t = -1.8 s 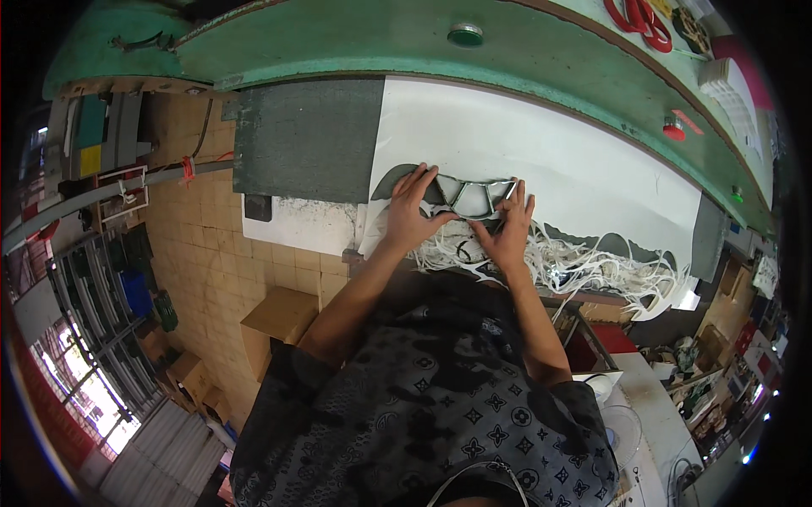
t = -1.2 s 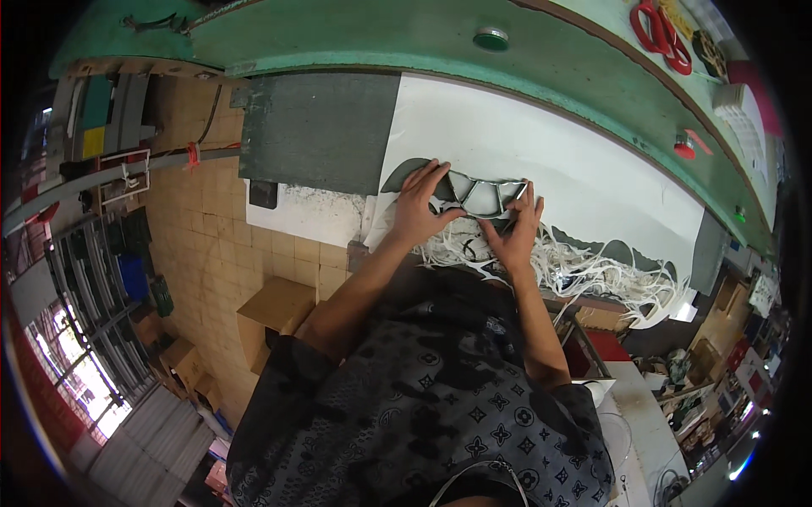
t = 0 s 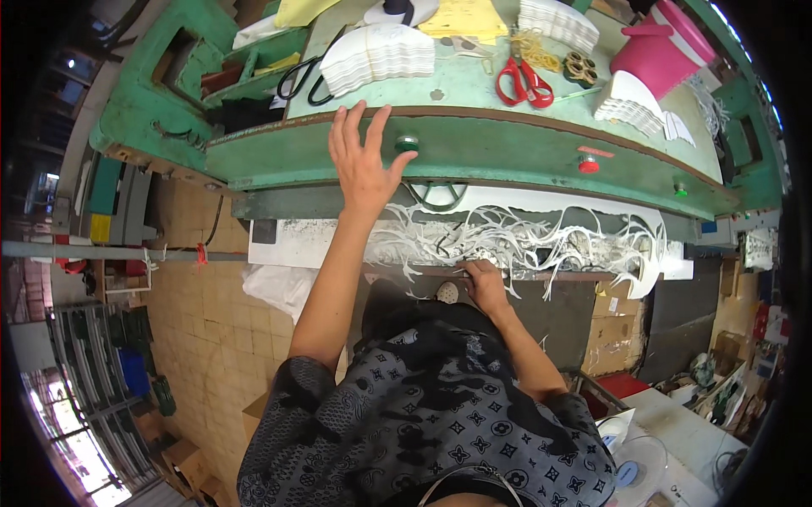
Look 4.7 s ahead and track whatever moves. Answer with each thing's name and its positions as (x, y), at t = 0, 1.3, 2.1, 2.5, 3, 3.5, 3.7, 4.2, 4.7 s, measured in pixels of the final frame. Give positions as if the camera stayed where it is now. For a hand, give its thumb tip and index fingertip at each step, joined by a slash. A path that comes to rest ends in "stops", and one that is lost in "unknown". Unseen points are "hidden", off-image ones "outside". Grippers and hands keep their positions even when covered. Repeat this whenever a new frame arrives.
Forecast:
green metal cutting die: (438, 194) hidden (427, 227) (430, 247) (389, 292) (363, 293) (450, 266) (499, 211) (491, 229)
white crescent cut piece stack: hidden hidden hidden (421, 262) (392, 292) (338, 291) (283, 218) stops
left hand: (416, 152)/(386, 106) (407, 256)/(386, 234) (407, 255)/(402, 212) (431, 293)/(435, 252) (401, 332)/(388, 266) (351, 298)/(363, 277) (299, 225)/(297, 228) (423, 212)/(411, 189) (469, 251)/(460, 236)
right hand: (464, 280)/(460, 262) (454, 248)/(460, 232) (441, 271)/(434, 232) (440, 282)/(443, 251) (401, 299)/(419, 268) (371, 292)/(388, 265) (446, 269)/(468, 230) (510, 230)/(527, 211) (512, 252)/(514, 229)

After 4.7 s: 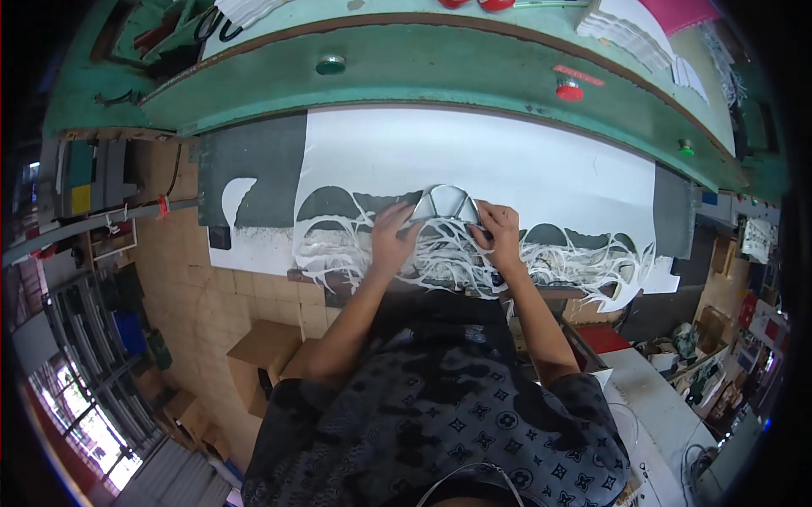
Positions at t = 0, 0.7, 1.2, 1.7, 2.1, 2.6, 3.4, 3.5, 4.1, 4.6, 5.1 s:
green metal cutting die: (445, 204) (452, 201) (451, 203) (435, 202) (435, 202) (435, 202) (435, 202) (435, 202) (497, 204) (492, 227) (489, 222)
sliding press table with grey cutting board: (263, 165) (263, 165) (263, 165) (266, 196) (250, 198) (245, 186) (257, 178) stops
left hand: (422, 223)/(412, 206) (425, 220)/(416, 207) (423, 222)/(415, 204) (301, 166)/(250, 166) (297, 189)/(253, 181) (401, 268)/(390, 248) (388, 218)/(385, 206) (381, 193)/(383, 172) (404, 209)/(401, 194) (475, 249)/(473, 222) (478, 241)/(456, 197)
right hand: (472, 227)/(476, 202) (478, 221)/(482, 202) (480, 225)/(485, 203) (482, 287)/(483, 272) (475, 274)/(472, 259) (472, 266)/(471, 249) (477, 276)/(469, 253) (450, 234)/(447, 205) (484, 207)/(522, 201) (506, 244)/(509, 207) (490, 239)/(510, 222)

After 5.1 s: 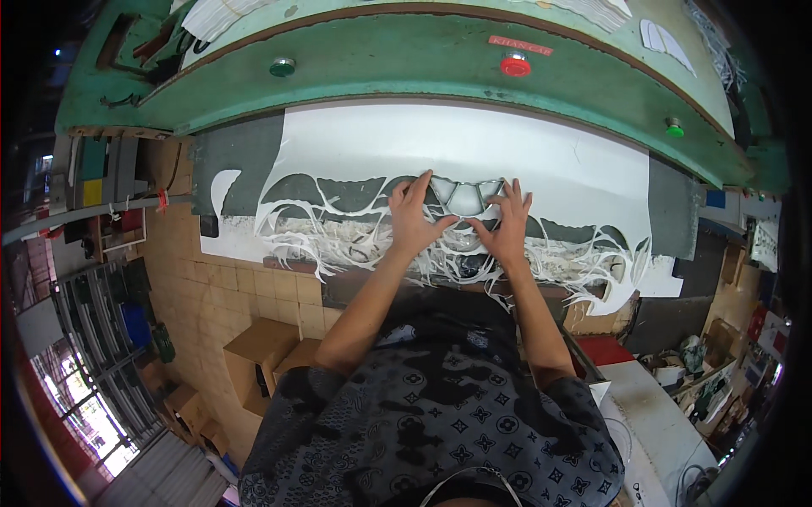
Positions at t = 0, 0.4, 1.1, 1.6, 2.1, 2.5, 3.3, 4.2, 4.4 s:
green metal cutting die: (466, 198) (467, 200) (469, 191) (473, 159) (473, 159) (473, 159) (469, 190) (470, 187) (471, 182)
sliding press table with grey cutting board: (245, 158) (245, 158) (245, 158) (230, 170) (223, 172) (233, 166) (240, 149) stops
left hand: (456, 220)/(429, 172) (457, 222)/(431, 175) (456, 212)/(427, 163) (225, 120)/(193, 133) (317, 168)/(279, 161) (414, 214)/(405, 202) (456, 214)/(435, 165) (460, 214)/(433, 163) (455, 209)/(422, 155)
right hand: (470, 220)/(490, 200) (471, 222)/(491, 203) (474, 215)/(499, 191) (483, 266)/(492, 256) (482, 256)/(487, 242) (486, 281)/(492, 265) (476, 217)/(495, 200) (478, 215)/(499, 193) (485, 219)/(507, 180)

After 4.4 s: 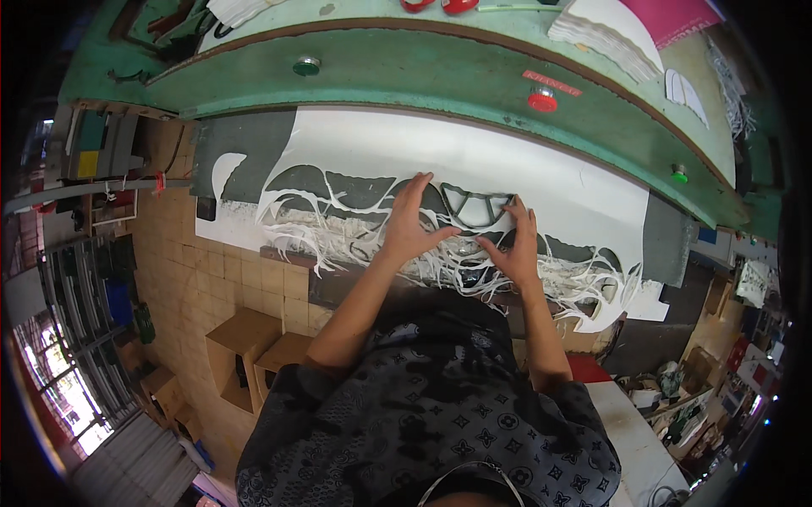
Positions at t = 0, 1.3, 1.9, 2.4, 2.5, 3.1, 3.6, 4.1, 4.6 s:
green metal cutting die: (476, 209) (476, 209) (476, 209) (476, 209) (476, 209) (531, 260) (455, 340) (414, 384) (405, 454)
sliding press table with grey cutting board: (251, 147) (226, 163) (234, 142) (241, 147) stops
left hand: (455, 228)/(430, 175) (361, 217)/(349, 202) (392, 240)/(369, 222) (375, 240)/(365, 236) (376, 208)/(370, 204) (417, 199)/(415, 174) (414, 343)/(454, 320) (379, 374)/(422, 365) (389, 436)/(410, 439)
right hand: (481, 239)/(506, 206) (475, 271)/(484, 253) (466, 257)/(482, 245) (489, 275)/(498, 261) (479, 247)/(492, 217) (488, 270)/(518, 252) (431, 336)/(469, 327) (390, 364)/(437, 354) (397, 429)/(436, 438)

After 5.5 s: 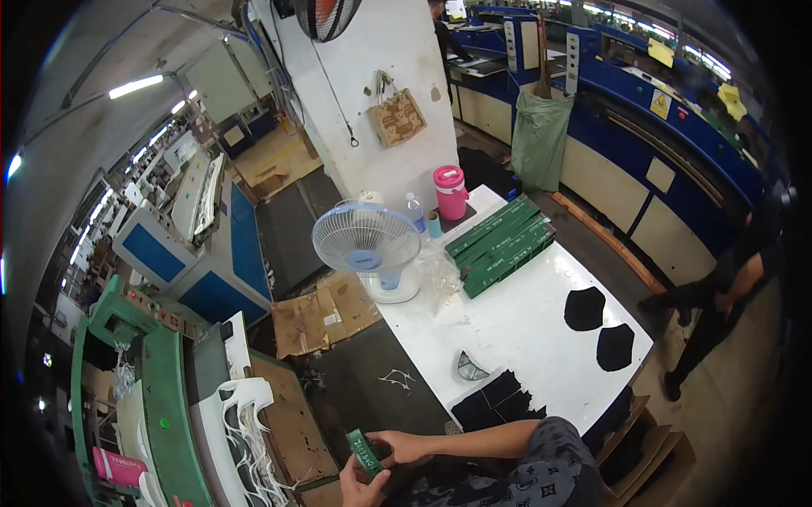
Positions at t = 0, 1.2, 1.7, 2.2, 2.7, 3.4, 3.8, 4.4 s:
green metal cutting die: (365, 452) (366, 448) (379, 454) (356, 487) outside (264, 500) (218, 445) (232, 482)
white crescent cut piece stack: hidden hidden (371, 458) (327, 503) outside outside outside outside
left hand: (390, 471)/(371, 447) (397, 466)/(370, 444) (399, 472)/(381, 444) outside/(323, 503) outside outside outside (242, 481)/(231, 490)
right hand: (379, 469)/(356, 440) (358, 453)/(350, 441) (370, 455)/(373, 443) (367, 479)/(363, 480) (280, 506)/(281, 504) (260, 484)/(253, 488) (216, 438)/(217, 430) (243, 471)/(238, 466)

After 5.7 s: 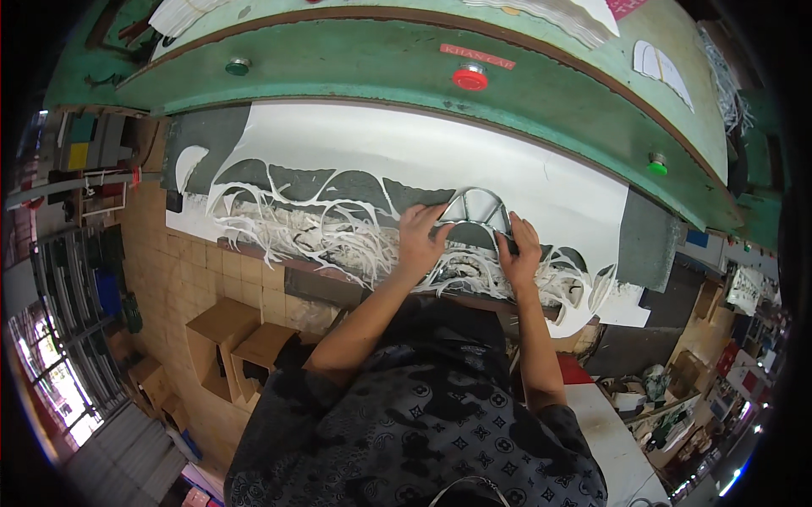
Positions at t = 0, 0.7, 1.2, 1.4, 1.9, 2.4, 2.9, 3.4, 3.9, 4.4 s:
green metal cutting die: (477, 209) (475, 209) (483, 194) (483, 194) (483, 194) (483, 194) (483, 194) (475, 254) (500, 270) (494, 267)
sliding press table with grey cutting board: (213, 136) (213, 136) (207, 162) (201, 171) (191, 185) (196, 183) (194, 182) (206, 190) stops
left hand: (450, 224)/(444, 206) (445, 224)/(441, 204) (447, 302)/(451, 279) (439, 294)/(445, 276) (449, 282)/(459, 271) (444, 281)/(455, 267) (435, 295)/(452, 279) (464, 271)/(485, 244) (498, 258)/(471, 250) (474, 283)/(491, 241)
right hand: (499, 233)/(510, 215) (497, 234)/(508, 215) (524, 250)/(539, 219) (570, 245)/(574, 236) (514, 298)/(522, 279) (476, 292)/(490, 273) (480, 295)/(487, 282) (522, 259)/(529, 240) (554, 270)/(570, 255) (492, 301)/(527, 274)

